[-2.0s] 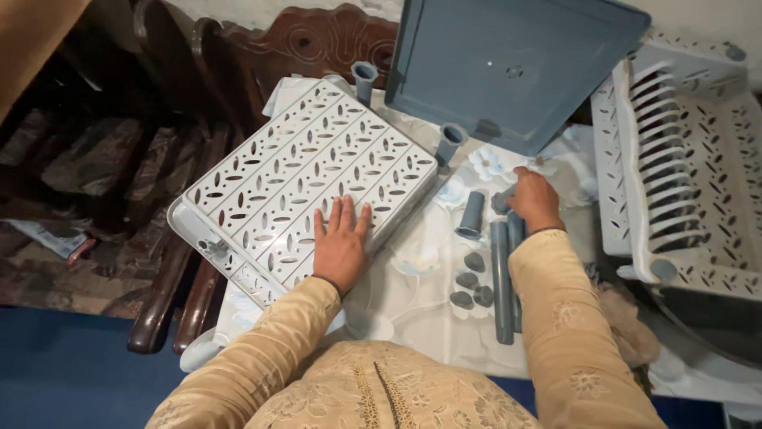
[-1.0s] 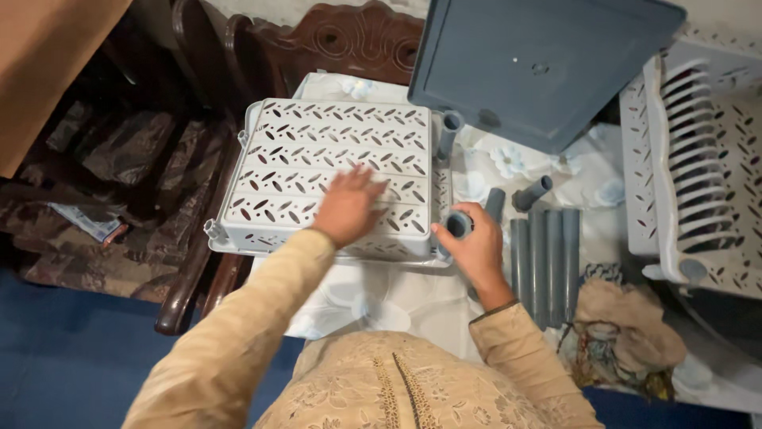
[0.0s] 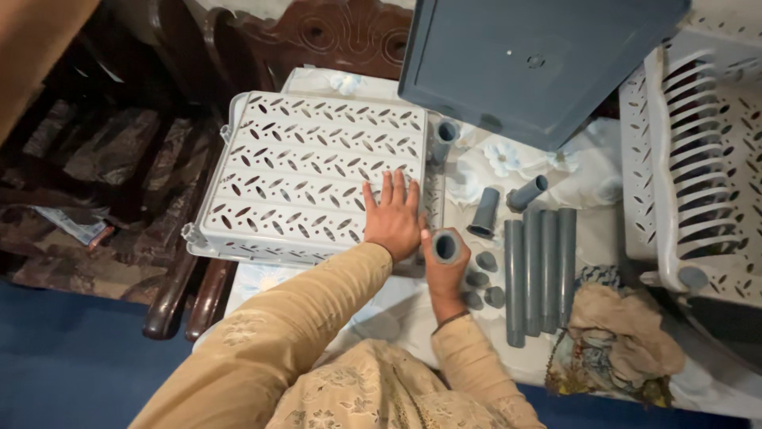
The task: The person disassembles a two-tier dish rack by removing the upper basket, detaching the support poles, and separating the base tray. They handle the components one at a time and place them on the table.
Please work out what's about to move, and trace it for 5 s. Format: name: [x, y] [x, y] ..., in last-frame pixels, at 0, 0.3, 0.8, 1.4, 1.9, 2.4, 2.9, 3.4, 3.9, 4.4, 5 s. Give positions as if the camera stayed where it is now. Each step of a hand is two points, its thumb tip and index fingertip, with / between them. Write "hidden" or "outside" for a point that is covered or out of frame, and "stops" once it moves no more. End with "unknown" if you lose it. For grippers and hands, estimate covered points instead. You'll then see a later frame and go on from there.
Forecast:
short gray flared leg: [445, 248] [447, 249] [600, 146] [567, 205] [528, 155] [524, 160] [525, 173] [530, 162] stops
short gray flared leg: [485, 212] [485, 212] [485, 212] [485, 212] [485, 212] [485, 212] [485, 212] [478, 199] [495, 161] stops
right hand: [422, 233]/[432, 242] [422, 235]/[432, 243] [542, 139]/[575, 118] [544, 203]/[593, 190] [516, 165]/[540, 137] [529, 158]/[541, 142] [524, 160]/[544, 149] [471, 196]/[483, 171] [501, 164]/[509, 139] [424, 159]/[445, 129] [427, 151]/[437, 156]

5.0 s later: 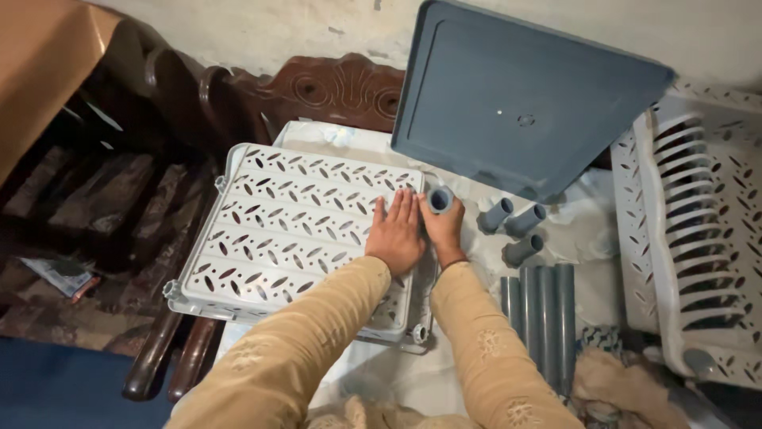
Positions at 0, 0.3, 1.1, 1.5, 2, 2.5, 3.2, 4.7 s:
white perforated basket tray: [304, 236] [304, 236] [304, 236] [304, 236] [304, 236] [304, 245] [258, 223] [342, 190]
short gray flared leg: [439, 201] [439, 203] [517, 215] [502, 236] [493, 234] [494, 221] stops
left hand: [420, 240]/[413, 197] [422, 237]/[416, 195] [424, 235]/[417, 192] [422, 235]/[415, 192] [423, 225]/[408, 198] [205, 256]/[193, 241] [16, 218]/[42, 188] [279, 142]/[269, 117]
right hand: [421, 200]/[431, 205] [422, 199]/[432, 200] [521, 223]/[529, 205] [498, 247]/[506, 232] [476, 237]/[496, 211] [405, 304]/[432, 269] [469, 324]/[483, 275] [390, 144]/[417, 108]

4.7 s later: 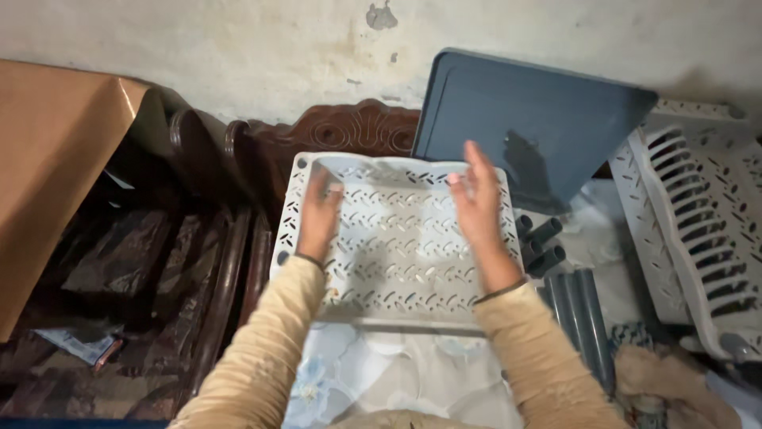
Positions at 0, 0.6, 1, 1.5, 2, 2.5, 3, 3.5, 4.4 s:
white dish rack basket with plate slots: [702, 226] [702, 226] [702, 226] [702, 226] outside [689, 312] [384, 403] [385, 352] [396, 385]
left hand: [340, 187]/[326, 167] [447, 285]/[423, 239] [504, 265]/[514, 250] [705, 259]/[632, 235] [676, 213]/[664, 196] [536, 222]/[536, 181] [300, 290]/[307, 269] [310, 256]/[306, 238] [336, 291]/[300, 254]
right hand: [453, 176]/[471, 144] [475, 258]/[439, 236] [500, 287]/[527, 252] outside outside outside [547, 389]/[543, 371] [515, 354]/[520, 337] [520, 345]/[545, 317]

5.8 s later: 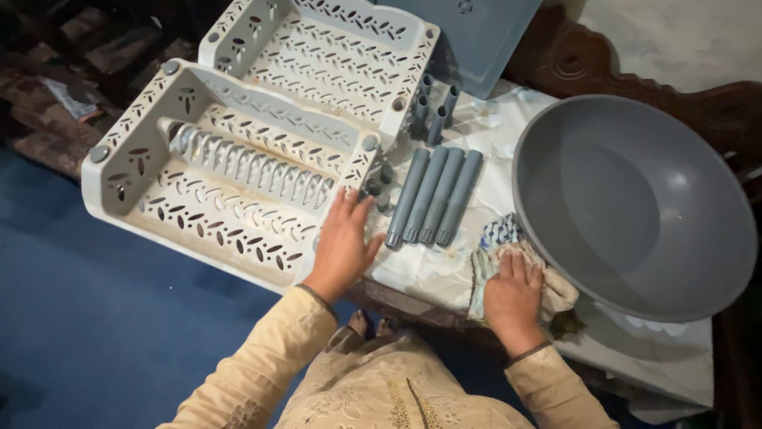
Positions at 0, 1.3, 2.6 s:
bundle of beige and patterned cloths: [522, 284] [524, 264] [524, 264]
left hand: [382, 237]/[369, 198] [366, 223]/[357, 198] [472, 142]/[471, 138]
right hand: [495, 284]/[502, 273] [376, 211]/[370, 189] [484, 121]/[484, 116]

